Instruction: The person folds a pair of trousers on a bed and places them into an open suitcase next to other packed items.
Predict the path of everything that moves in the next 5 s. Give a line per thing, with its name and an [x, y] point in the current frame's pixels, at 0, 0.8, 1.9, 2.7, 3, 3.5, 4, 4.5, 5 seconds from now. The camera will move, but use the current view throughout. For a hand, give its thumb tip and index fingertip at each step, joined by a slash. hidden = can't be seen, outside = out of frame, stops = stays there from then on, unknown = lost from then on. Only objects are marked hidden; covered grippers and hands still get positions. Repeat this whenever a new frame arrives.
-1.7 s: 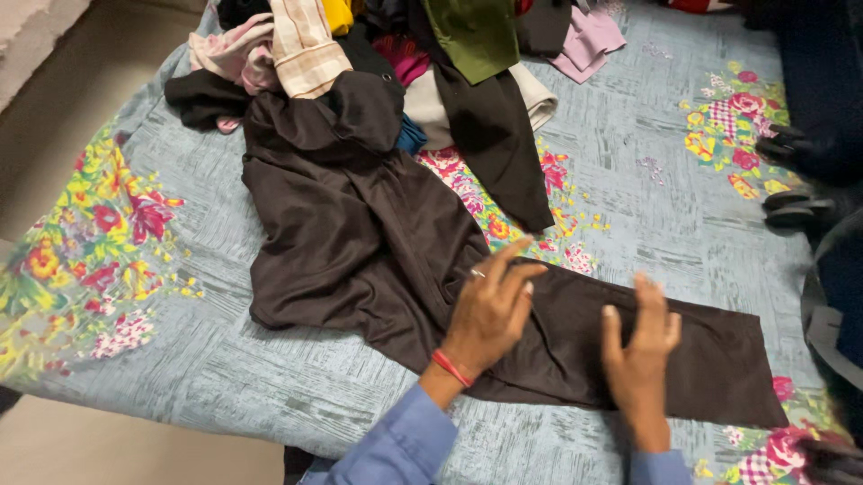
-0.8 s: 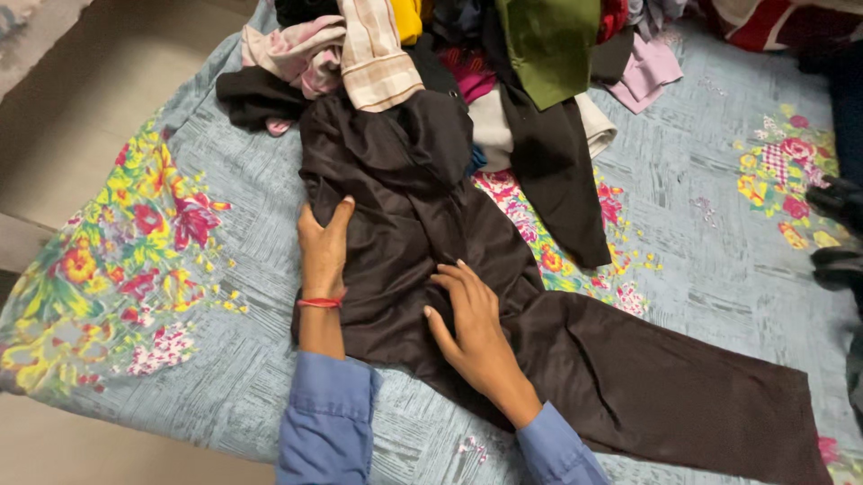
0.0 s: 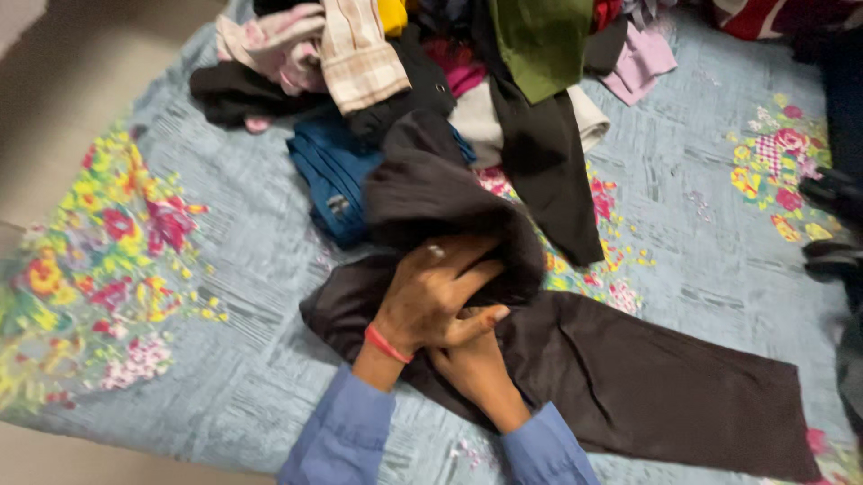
dark brown trousers: [526, 317] [539, 321] [532, 324] [407, 315] [404, 302] [409, 291] [410, 298] [409, 296] [417, 294]
left hand: [490, 307]/[481, 264] [426, 285]/[402, 262] [372, 320]/[402, 294] [132, 265]/[86, 303] [218, 229]/[209, 220] [161, 174]/[113, 156] [369, 189]/[383, 205] [394, 200]/[415, 215] [387, 199]/[411, 209]
right hand: [426, 331]/[434, 302] [425, 326]/[430, 302] [469, 322]/[482, 300] [339, 199]/[334, 179] [426, 240]/[434, 217] [453, 249]/[470, 221] [469, 240]/[481, 226] [486, 243]/[494, 231] [484, 240]/[494, 229]

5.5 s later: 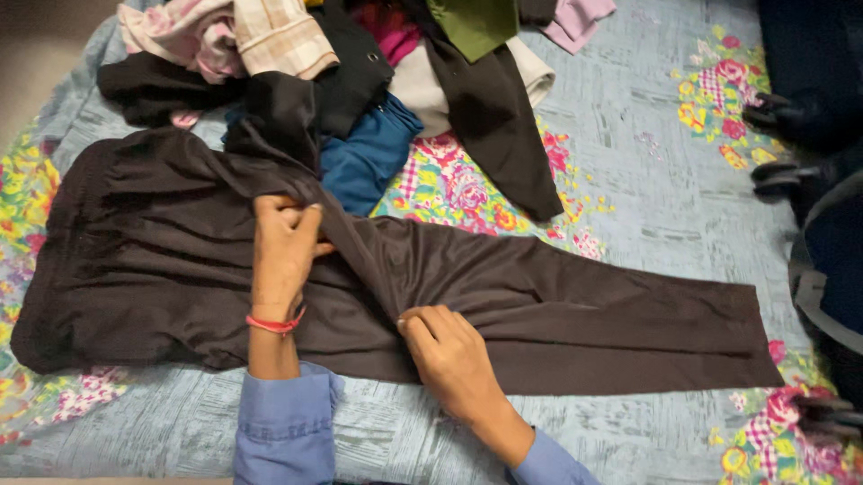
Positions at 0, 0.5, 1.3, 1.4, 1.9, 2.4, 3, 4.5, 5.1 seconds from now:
dark brown trousers: [378, 290] [396, 296] [397, 283] [411, 281] [461, 286] [447, 298] [443, 301] [463, 297] [427, 294]
left hand: [316, 203]/[302, 198] [375, 230]/[329, 224] [411, 281]/[379, 262] [470, 326]/[453, 285] [437, 290]/[443, 280] [445, 360]/[448, 342] [558, 369]/[558, 322] [607, 357]/[612, 297] [505, 353]/[548, 296]
right hand: [406, 334]/[404, 328] [442, 343]/[456, 311] [687, 366]/[688, 342] [701, 362]/[706, 340] [803, 322]/[803, 305] [791, 378]/[774, 348] [749, 288]/[765, 287] [667, 301]/[701, 267] [704, 308]/[773, 321]

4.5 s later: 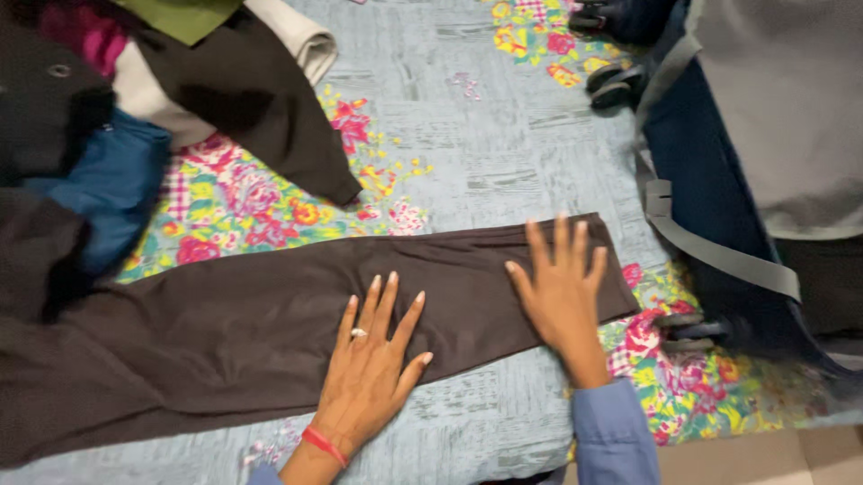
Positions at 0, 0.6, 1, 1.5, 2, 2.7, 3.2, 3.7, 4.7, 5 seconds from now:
dark brown trousers: [256, 337] [230, 339] [272, 334] [360, 329] [307, 362] [238, 375] [262, 359] [248, 357] [286, 336] [263, 356]
left hand: [431, 356]/[419, 291] [329, 380]/[357, 307] [366, 374]/[385, 315] [489, 389]/[454, 314] [111, 388]/[73, 375] outside/[6, 359] outside/[2, 383] outside outside/[4, 386] outside
right hand: [511, 267]/[536, 223] [557, 262]/[628, 255] [624, 236]/[653, 239] [616, 251]/[678, 222] [293, 338]/[297, 289] [95, 428]/[55, 415] [135, 357]/[125, 319] [87, 400]/[23, 370] [133, 407]/[124, 379] [193, 403]/[217, 363]

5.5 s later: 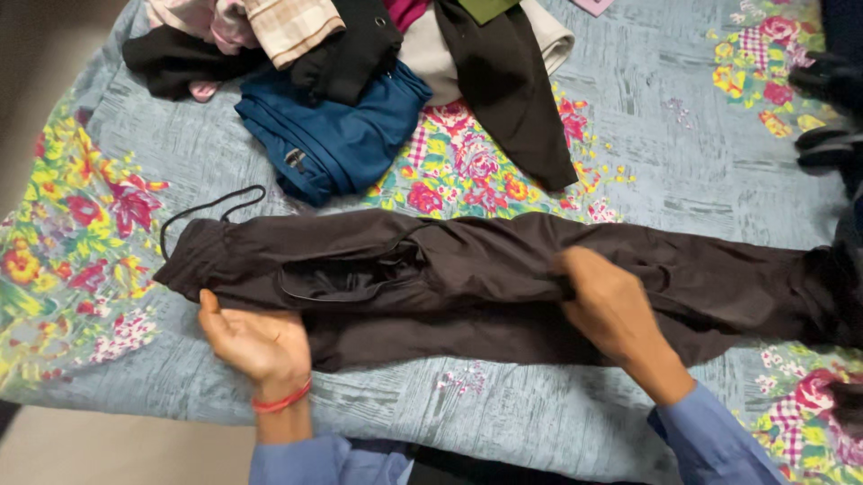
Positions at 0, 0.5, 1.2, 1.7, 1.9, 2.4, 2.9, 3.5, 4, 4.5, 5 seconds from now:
dark brown trousers: [492, 286] [501, 297] [505, 272] [494, 273] [491, 276] [481, 277] [486, 280] [487, 280] [459, 288] [474, 286] [490, 283]
left hand: [215, 296]/[227, 260] [239, 268]/[187, 261] [258, 205]/[167, 188] [202, 285]/[172, 281] [208, 278]/[190, 273] [174, 278]/[173, 277] [222, 195]/[213, 205] [205, 291]/[187, 281] [346, 293]/[321, 275] [478, 350]/[464, 344] [509, 352]/[508, 341]
right hand: [569, 300]/[565, 275] [521, 360]/[535, 300] [475, 316]/[482, 282] [490, 336]/[490, 315] [450, 354]/[477, 330] [422, 349]/[447, 312] [439, 351]/[444, 325] [460, 345]/[462, 327] [500, 356]/[507, 343] [666, 352]/[662, 332] [723, 344]/[722, 304]

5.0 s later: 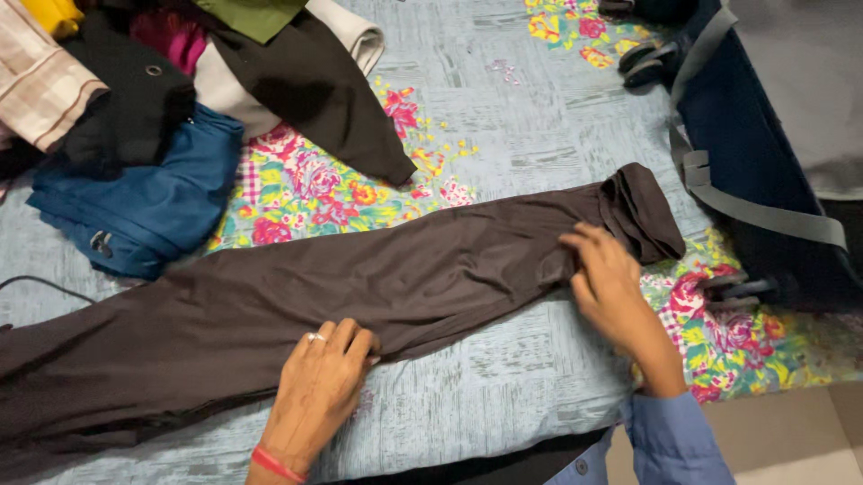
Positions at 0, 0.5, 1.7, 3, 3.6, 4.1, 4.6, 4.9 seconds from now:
dark brown trousers: [337, 299] [351, 291] [342, 312] [348, 363] [332, 315] [320, 300] stops
left hand: [374, 362]/[368, 351] [385, 350]/[398, 315] [292, 300]/[270, 248] unknown
right hand: [579, 276]/[567, 239] [611, 238]/[616, 203] [699, 165]/[693, 152] [732, 247]/[714, 237] [638, 178]/[647, 167] [592, 197]/[614, 160] [617, 175]/[641, 157] [638, 168]/[654, 165]

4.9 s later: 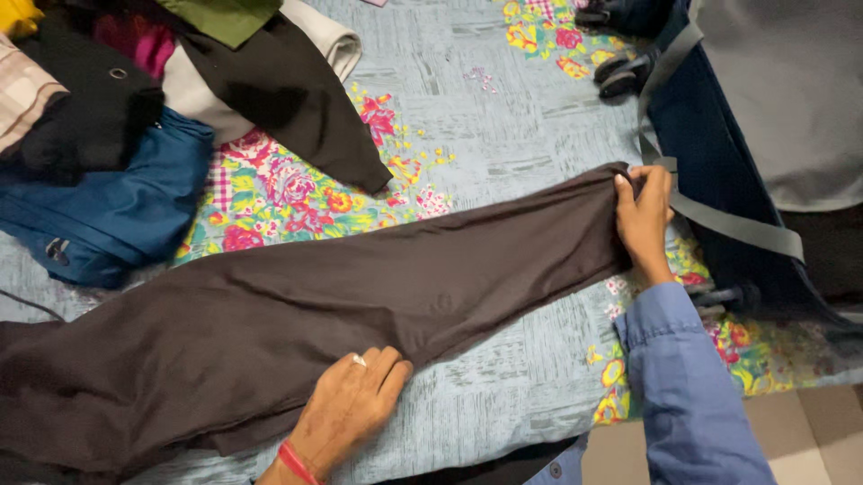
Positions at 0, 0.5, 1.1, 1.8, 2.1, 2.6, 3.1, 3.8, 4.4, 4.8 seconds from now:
dark brown trousers: [297, 321] [294, 326] [256, 348] [256, 351] [291, 315] [407, 283] [379, 292] [358, 300] [324, 308] [328, 309]
left hand: [389, 385]/[399, 368] [462, 365]/[441, 285] [413, 310]/[447, 256] [342, 288]/[375, 267] [385, 296]/[411, 281] [486, 263]/[502, 230] [190, 317]/[217, 287] [152, 342]/[113, 316] [148, 362]/[72, 334] [306, 306]/[262, 263]
right hand: [620, 179]/[635, 176] [606, 202]/[661, 195] [517, 254]/[507, 217] [389, 375]/[388, 351] [478, 296]/[480, 267] [597, 258]/[603, 225] [508, 280]/[520, 265] [495, 294]/[514, 293] [479, 350]/[497, 339] [430, 243]/[432, 224]

